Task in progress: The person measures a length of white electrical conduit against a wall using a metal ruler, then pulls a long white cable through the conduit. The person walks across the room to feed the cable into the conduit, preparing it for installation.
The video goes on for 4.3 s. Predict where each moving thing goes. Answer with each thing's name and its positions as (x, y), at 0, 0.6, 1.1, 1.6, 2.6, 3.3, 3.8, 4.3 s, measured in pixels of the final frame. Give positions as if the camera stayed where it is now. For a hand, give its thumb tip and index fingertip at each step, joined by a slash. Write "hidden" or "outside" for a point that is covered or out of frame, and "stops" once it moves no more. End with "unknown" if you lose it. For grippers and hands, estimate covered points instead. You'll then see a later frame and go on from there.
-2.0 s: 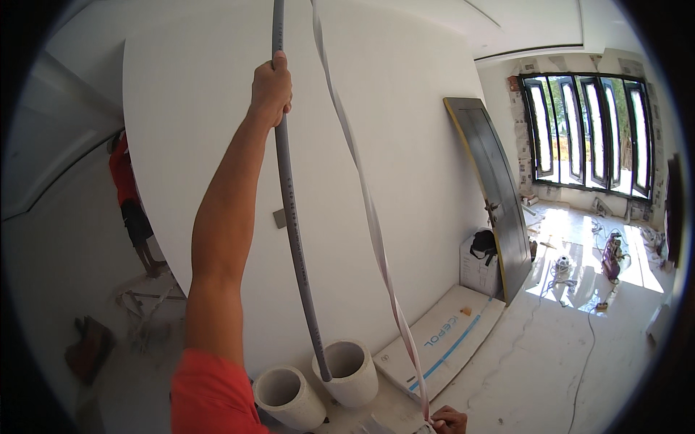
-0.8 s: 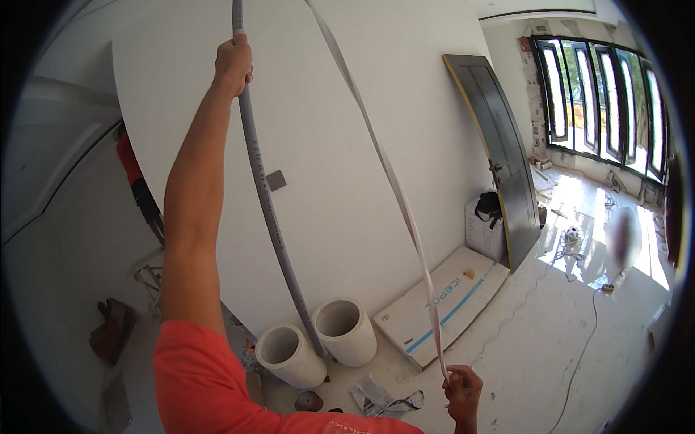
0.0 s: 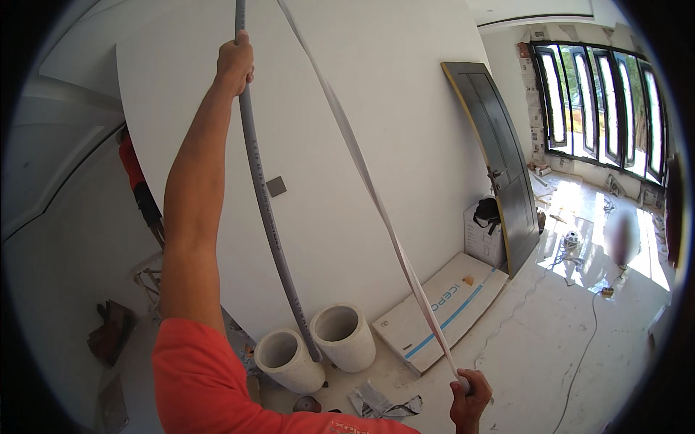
gray PVC conduit pipe: (258, 180) (268, 175) (265, 175) (266, 173) (276, 172) (283, 166) (301, 176) (306, 217)
long flat white cable: (376, 197) (367, 194) (357, 196) (427, 177) (362, 185) (358, 171) (324, 179) (322, 221)
left hand: (244, 33)/(251, 53) (247, 26)/(254, 46) (249, 25)/(258, 45) (247, 22)/(252, 43) (250, 18)/(259, 39) (257, 15)/(264, 36) (250, 18)/(263, 36) (242, 16)/(257, 32)
right hand: (462, 376)/(462, 376) (457, 377)/(452, 378) (425, 381)/(427, 372) (495, 360)/(480, 357) (446, 373)/(447, 367) (443, 339)/(431, 346) (389, 336)/(386, 347) (384, 341)/(377, 353)

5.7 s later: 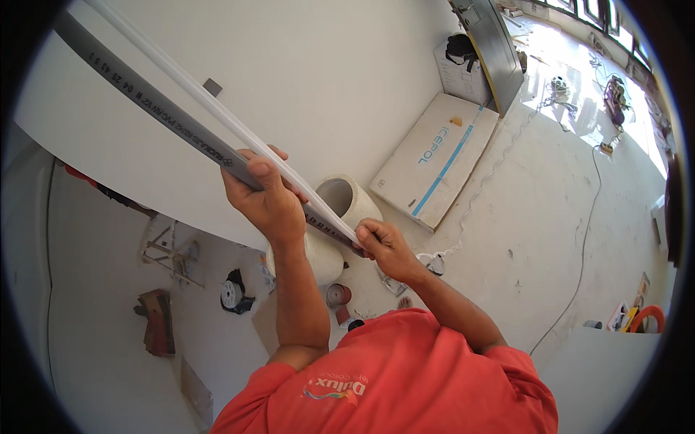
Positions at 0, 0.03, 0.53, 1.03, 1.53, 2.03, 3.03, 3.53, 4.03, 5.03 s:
gray PVC conduit pipe: (195, 135) (197, 136) (208, 160) (211, 117) (175, 86) (193, 67) (272, 148) (250, 173) (244, 159) (237, 160)
long flat white cable: (223, 116) (224, 120) (229, 157) (232, 116) (203, 80) (225, 64) (389, 226) (410, 251) (460, 242) (448, 259)
left hand: (253, 155)/(264, 159) (255, 155)/(265, 160) (259, 153)/(273, 171) (290, 159)/(305, 184) (306, 169)/(321, 191) (318, 169)/(323, 188) (304, 133)/(314, 176) (275, 154)/(290, 194) (278, 150)/(293, 188) (281, 151)/(293, 185)
right hand: (359, 228)/(362, 241) (358, 229)/(361, 243) (354, 237)/(363, 247) (368, 233)/(381, 248) (384, 232)/(392, 245) (383, 236)/(388, 244) (454, 234)/(446, 232) (483, 203)/(482, 203) (560, 192)/(551, 185) (544, 272)/(541, 266)

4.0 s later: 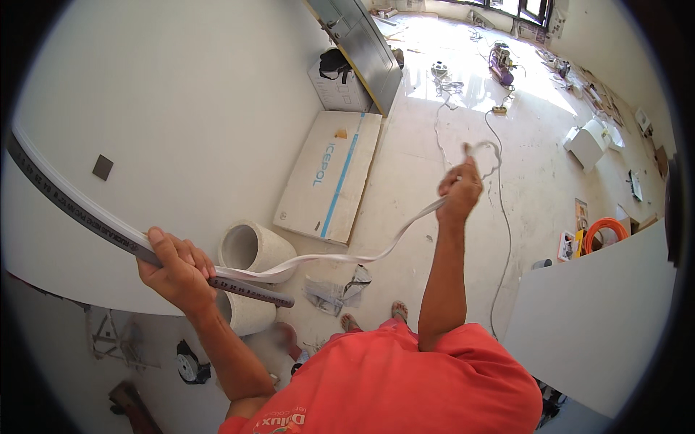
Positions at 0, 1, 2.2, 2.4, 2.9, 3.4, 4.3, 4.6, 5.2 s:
gray PVC conduit pipe: (128, 244) (125, 245) (113, 251) (119, 250) (119, 250) (119, 251) (127, 259) (120, 256) (139, 275)
long flat white cable: (347, 258) (352, 273) (338, 286) (365, 249) (349, 276) (333, 290) (353, 249) (327, 308) (342, 281)
left hand: (152, 228)/(175, 259) (157, 227)/(177, 255) (142, 243)/(161, 269) (148, 239)/(168, 267) (144, 239)/(165, 265) (142, 237)/(163, 264) (149, 247)/(170, 271) (140, 244)/(162, 271) (134, 247)/(155, 276)
right hand: (448, 171)/(438, 167) (465, 244)/(459, 241) (427, 272)/(424, 268) (536, 199)/(533, 192) (449, 266)/(447, 263) (406, 282)/(402, 279) (506, 209)/(502, 204) (372, 277)/(373, 279) (432, 260)/(425, 256)

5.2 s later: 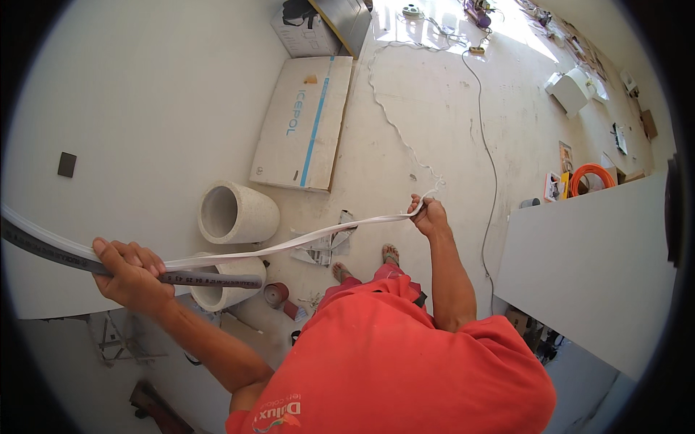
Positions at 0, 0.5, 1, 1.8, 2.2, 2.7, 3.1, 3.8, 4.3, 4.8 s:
long flat white cable: (331, 229) (341, 230) (330, 239) (348, 255) (408, 249) (356, 231) (357, 246) (343, 270) (355, 268) (341, 275)
right hand: (422, 199)/(413, 195) (423, 196)/(413, 200) (419, 199)/(422, 205) (429, 200)/(422, 205) (393, 150)/(394, 147) (434, 207)/(436, 207) (438, 204)/(433, 210) (402, 235)/(400, 237) (411, 224)/(408, 229) (397, 257)/(396, 256)

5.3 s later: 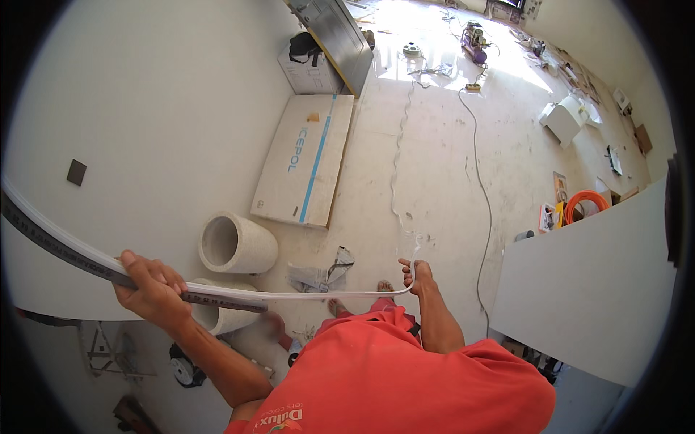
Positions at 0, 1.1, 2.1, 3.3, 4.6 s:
gray PVC conduit pipe: (117, 278) (127, 278) (126, 283) stops
long flat white cable: (347, 294) (357, 274) (346, 294) (355, 291) (346, 294)
right hand: (415, 260)/(400, 261) (436, 238)/(434, 240) (420, 257)/(419, 259) (419, 244)/(426, 246) (405, 239)/(400, 240)

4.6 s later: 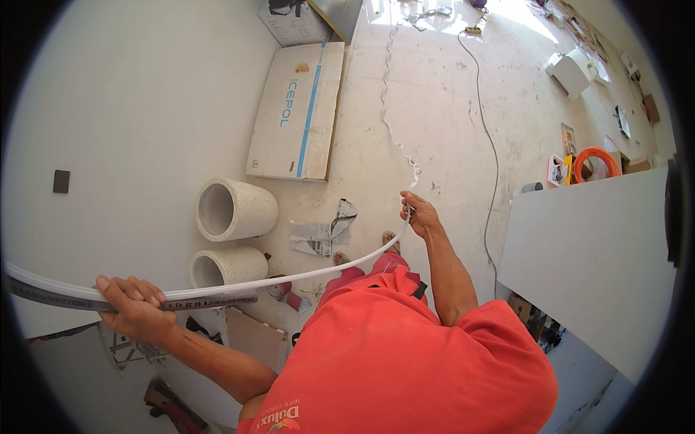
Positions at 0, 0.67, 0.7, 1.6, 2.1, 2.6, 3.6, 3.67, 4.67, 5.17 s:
gray PVC conduit pipe: (109, 306) (112, 306) (112, 305) (105, 306) (101, 306) (99, 304) (89, 297) (89, 296) (101, 293) (101, 303)
long flat white cable: (342, 267) (346, 262) (345, 253) (319, 253) (312, 240) (283, 246) (218, 282) (219, 282) (250, 266) (258, 258)
right hand: (408, 193)/(401, 194) (415, 213)/(415, 216) (417, 212)/(415, 214) (402, 212)/(404, 215) (386, 208)/(382, 211) (355, 206)/(357, 205) (245, 269)/(246, 269) (246, 266)/(247, 269) (301, 258)/(275, 242) (304, 244)/(288, 224)

